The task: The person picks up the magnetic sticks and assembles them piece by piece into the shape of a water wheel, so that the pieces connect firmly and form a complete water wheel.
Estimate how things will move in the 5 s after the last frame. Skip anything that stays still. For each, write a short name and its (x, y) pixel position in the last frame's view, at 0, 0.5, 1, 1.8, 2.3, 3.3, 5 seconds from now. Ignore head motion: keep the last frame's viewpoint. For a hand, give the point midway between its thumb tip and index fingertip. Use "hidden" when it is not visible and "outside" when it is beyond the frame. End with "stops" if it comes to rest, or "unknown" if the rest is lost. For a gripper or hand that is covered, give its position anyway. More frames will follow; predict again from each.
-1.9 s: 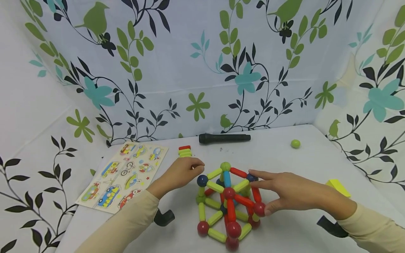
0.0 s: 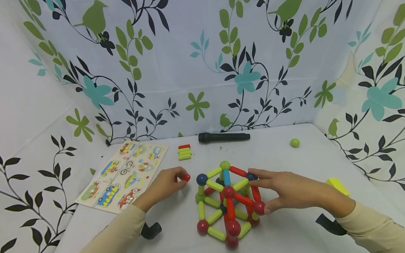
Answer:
red magnetic stick: (186, 178) (202, 218) (203, 218) (203, 218) (203, 218) hidden (203, 219)
lime green magnetic stick: (185, 157) (185, 157) (185, 157) (184, 164) (183, 168) (220, 198) (216, 201)
left hand: (185, 182) (200, 219) (191, 187) (182, 162) (181, 169) (217, 199) (203, 224)

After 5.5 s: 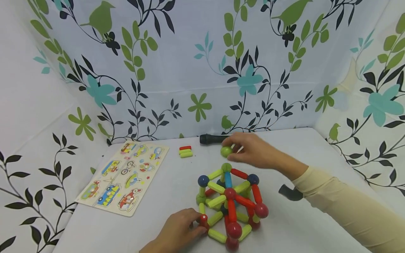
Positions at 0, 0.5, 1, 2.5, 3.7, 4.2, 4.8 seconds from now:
green magnetic ball: (227, 151) (203, 213) stops
lime green magnetic stick: (186, 155) (186, 155) (186, 155) hidden (199, 195) (204, 196) (204, 195)
left hand: (204, 226) (202, 225) (204, 224) (184, 160) (197, 189) (201, 191) (201, 189)
right hand: (223, 154) (200, 216) (200, 216) (255, 216) stops

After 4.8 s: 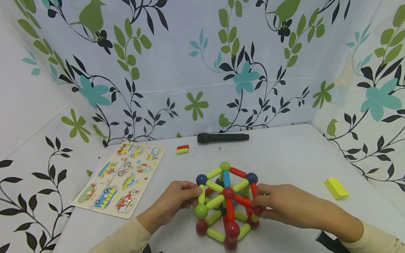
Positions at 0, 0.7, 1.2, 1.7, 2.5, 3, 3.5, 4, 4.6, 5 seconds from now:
lime green magnetic stick: (215, 202) (215, 202) (215, 202) (215, 202) (219, 187) stops
green magnetic ball: (201, 210) (201, 210) (201, 210) (201, 210) (211, 175) stops
lime green magnetic stick: (202, 195) (202, 194) (202, 194) (202, 194) (225, 174) stops
lime green magnetic stick: (183, 151) (183, 151) (183, 151) (183, 151) (183, 151) (183, 151) (186, 150) (181, 162) (201, 182) (204, 183)
left hand: (199, 189) (197, 189) (195, 195) (199, 209) (202, 176) (189, 166) (181, 151) (176, 163) (200, 178) (203, 182)
right hand: (253, 216) (252, 216) (251, 214) (250, 184) (242, 234) (243, 201) (245, 201) (249, 203) (251, 208) (253, 209)

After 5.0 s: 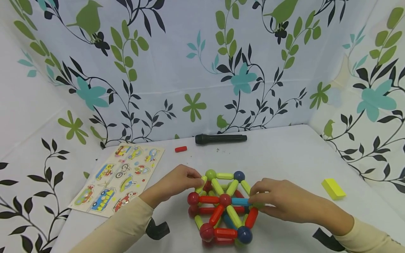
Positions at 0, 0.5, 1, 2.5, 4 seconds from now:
red magnetic stick: (181, 149) (181, 149) (181, 149) (181, 153) (197, 215)
left hand: (201, 183) (202, 185) (178, 156) (175, 155) (196, 212)

